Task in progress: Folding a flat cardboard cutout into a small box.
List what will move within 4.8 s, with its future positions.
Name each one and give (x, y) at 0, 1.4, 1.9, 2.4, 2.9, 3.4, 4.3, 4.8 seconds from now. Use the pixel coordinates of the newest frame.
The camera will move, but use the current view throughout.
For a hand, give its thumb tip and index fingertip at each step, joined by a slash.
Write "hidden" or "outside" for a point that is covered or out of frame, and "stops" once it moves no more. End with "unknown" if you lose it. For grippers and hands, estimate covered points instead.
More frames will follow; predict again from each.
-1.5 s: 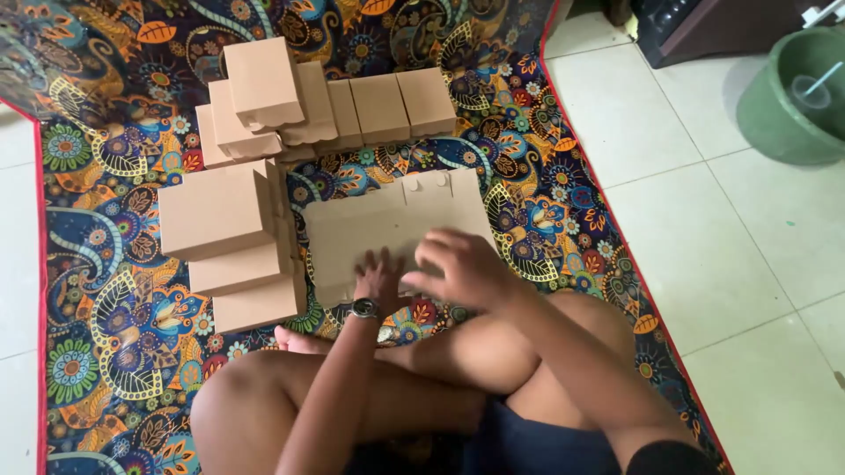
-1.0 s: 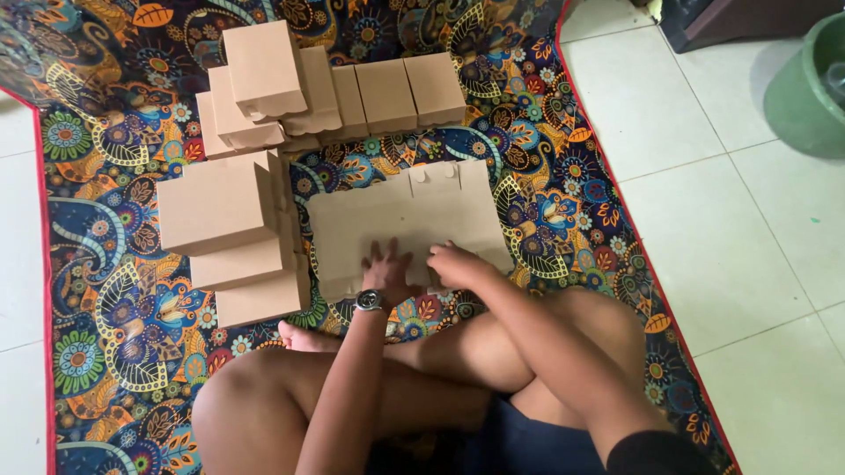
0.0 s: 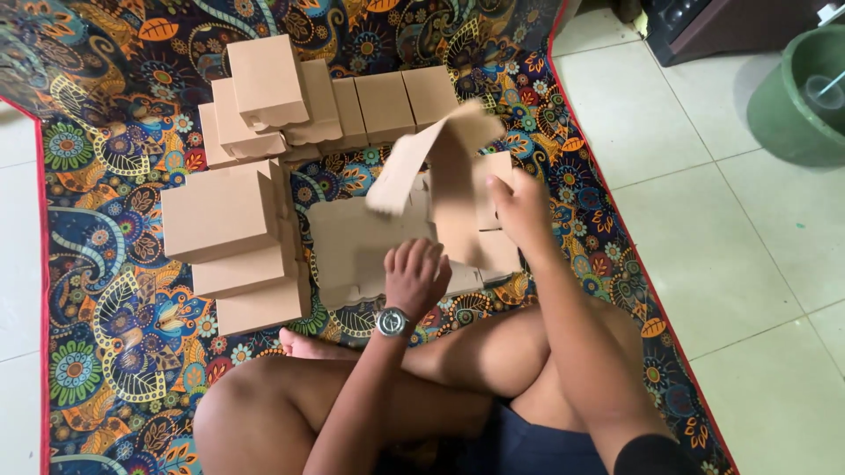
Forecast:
brown cardboard box cutout: (452, 187) (401, 226) (398, 221) (398, 222) (402, 224) (400, 223) stops
left hand: (445, 256)/(442, 242) (392, 259)/(379, 239) (423, 274)/(417, 251) (425, 276)/(414, 251) (426, 275)/(420, 252) (365, 287)/(364, 288) (366, 263)/(367, 259) (384, 307)/(377, 306)
right hand: (492, 183)/(501, 200) (430, 256)/(439, 234) (446, 251)/(432, 235) (438, 259)/(438, 259) (441, 270)/(437, 272) (426, 283)/(425, 278) (410, 293)/(414, 271) (406, 290)/(409, 268)

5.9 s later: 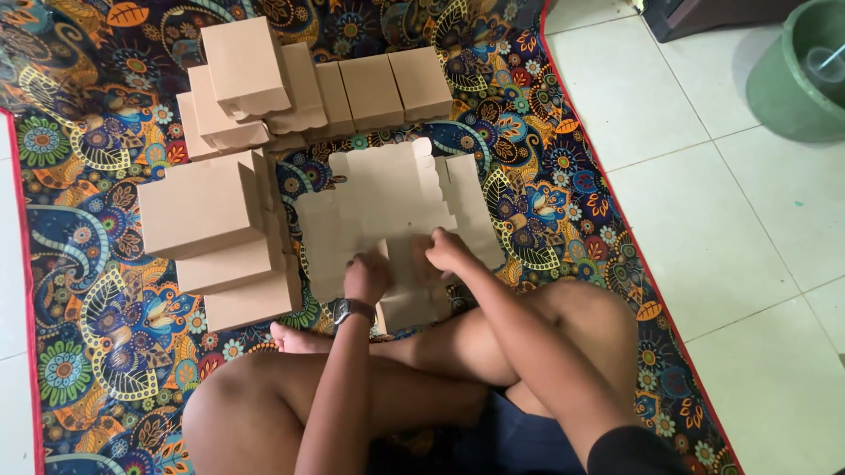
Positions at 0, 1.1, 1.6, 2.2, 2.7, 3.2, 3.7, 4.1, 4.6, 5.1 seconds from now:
brown cardboard box cutout: (396, 231) (390, 234) (387, 233) (391, 258) (397, 262) (396, 266) (398, 268) (397, 260) (403, 255) (406, 256)
left hand: (382, 260)/(371, 267) (384, 260)/(373, 251) (367, 241)/(365, 239) (347, 245)/(334, 240) (368, 238)/(363, 238) (370, 237)/(369, 217) (389, 243)/(362, 209) (363, 211)/(327, 198) (346, 196)/(354, 184) (361, 212)/(360, 195)
right hand: (429, 252)/(435, 241) (427, 252)/(414, 234) (419, 228)/(417, 224) (440, 225)/(435, 214) (432, 238)/(413, 220) (419, 232)/(414, 208) (425, 234)/(411, 207) (427, 204)/(426, 168) (427, 181)/(412, 174) (415, 189)/(412, 174)

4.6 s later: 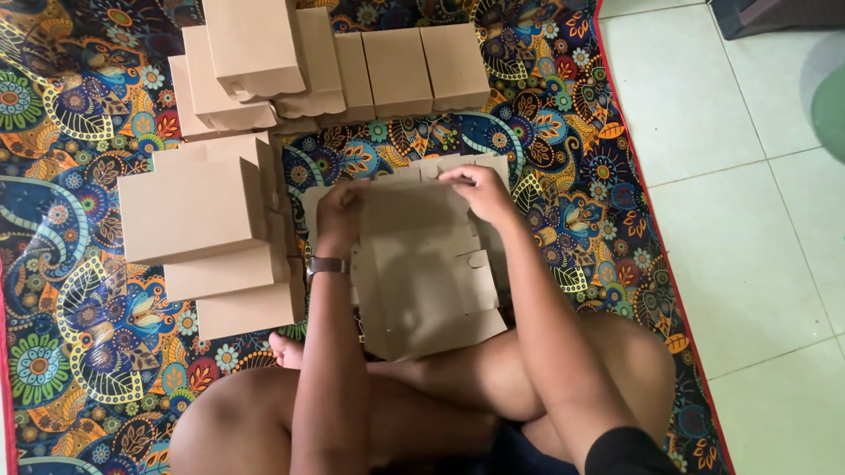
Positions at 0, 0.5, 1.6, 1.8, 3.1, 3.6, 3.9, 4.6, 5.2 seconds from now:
brown cardboard box cutout: (420, 268) (423, 267) (423, 240) (427, 239) (423, 271) (424, 269) (426, 269) (427, 222) (420, 208)
left hand: (361, 194)/(371, 182) (377, 213)/(377, 193) (404, 228)/(408, 211) (405, 230)/(410, 212) (406, 303)/(417, 276) (426, 292)/(418, 271) (418, 296)/(433, 281) (404, 307)/(410, 281) (414, 265)/(407, 233)
right hand: (455, 187)/(439, 177) (440, 194)/(437, 176) (450, 242)/(441, 215) (410, 213)/(409, 200) (443, 214)/(449, 211) (398, 257)/(412, 239) (470, 223)/(487, 227) (467, 307)/(446, 278) (446, 263)/(435, 225)

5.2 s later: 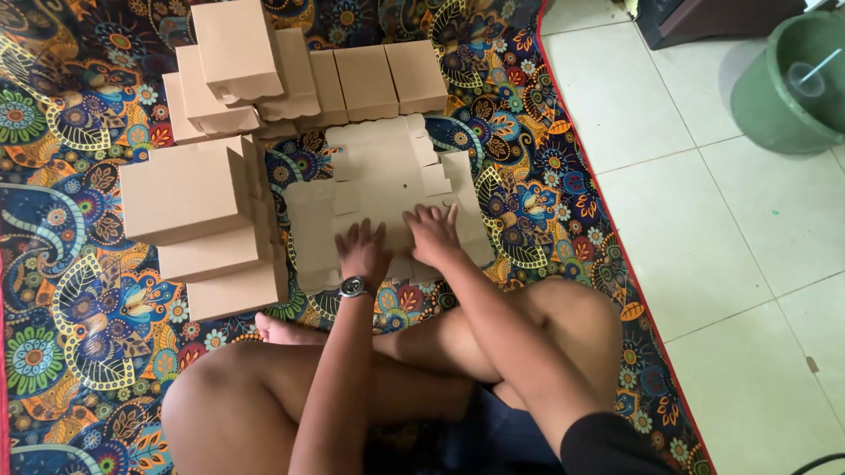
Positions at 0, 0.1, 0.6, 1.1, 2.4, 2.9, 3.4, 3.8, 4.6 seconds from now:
left hand: (390, 253)/(382, 225) (392, 254)/(382, 226) (391, 256)/(363, 230) (348, 235)/(335, 233) (377, 248)/(367, 233) (384, 249)/(370, 235) (381, 251)/(368, 234) (381, 251)/(379, 244) (399, 235)/(384, 245)
right hand: (418, 249)/(407, 215) (420, 248)/(415, 201) (443, 241)/(466, 191) (414, 246)/(410, 250) (393, 246)/(391, 243) (394, 245)/(389, 236) (392, 245)/(390, 240) (394, 243)/(390, 240) (404, 246)/(390, 243)

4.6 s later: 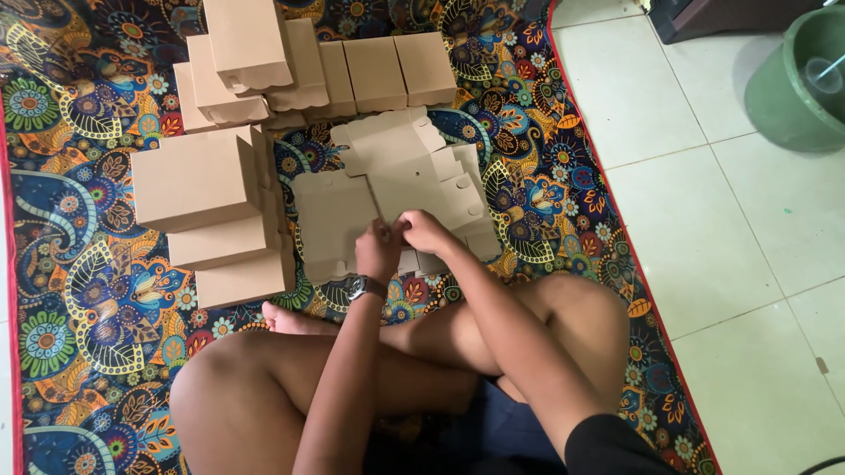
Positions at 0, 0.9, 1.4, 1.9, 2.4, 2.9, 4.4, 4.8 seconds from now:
brown cardboard box cutout: (407, 185) (396, 181) (381, 186) (373, 184) (370, 182) (369, 182) (376, 182) (393, 196)
left hand: (403, 222)/(388, 231) (366, 231)/(354, 213) (434, 246)/(427, 236) (401, 220)/(397, 218) (392, 227)/(399, 215) (397, 226)/(398, 213) (366, 217)/(328, 190) (399, 235)/(374, 184)
right hand: (407, 233)/(393, 230) (427, 200)/(433, 188) (438, 224)/(441, 208) (410, 224)/(420, 194) (408, 224)/(415, 205) (408, 216)/(415, 203) (434, 222)/(435, 214) (423, 194)/(442, 178)

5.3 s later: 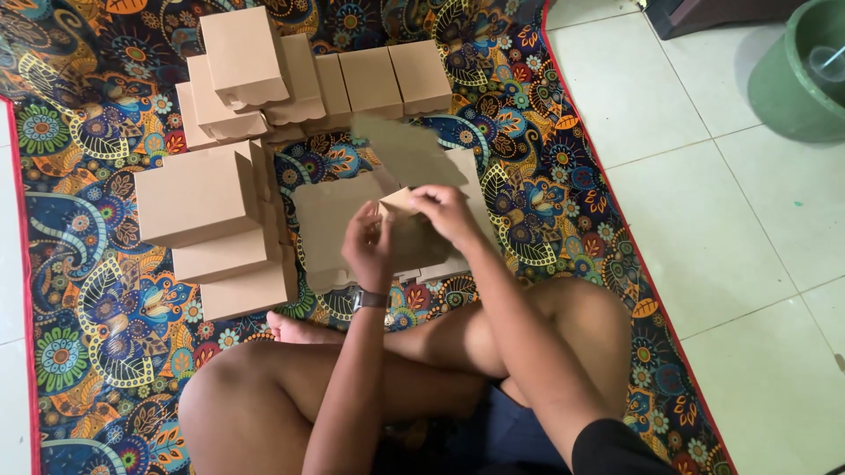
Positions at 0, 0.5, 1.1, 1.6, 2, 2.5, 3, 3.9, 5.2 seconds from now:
brown cardboard box cutout: (412, 201) (417, 216) (416, 217) (416, 216) (416, 216) (381, 202) (384, 194) (375, 208) (385, 209)
left hand: (389, 216)/(382, 220) (380, 228)/(384, 233) (377, 229)/(379, 238) (382, 227)/(382, 237) (395, 226)/(384, 232) (354, 214)/(357, 217) (403, 209)/(379, 210) (388, 221)/(382, 204) (342, 212)/(321, 212)
right hand: (411, 201)/(409, 197) (396, 228)/(396, 224) (396, 231)/(393, 227) (392, 231)/(392, 229) (394, 237)/(391, 225) (406, 204)/(422, 192) (399, 208)/(414, 201) (410, 203)/(407, 208) (422, 218)/(422, 197)

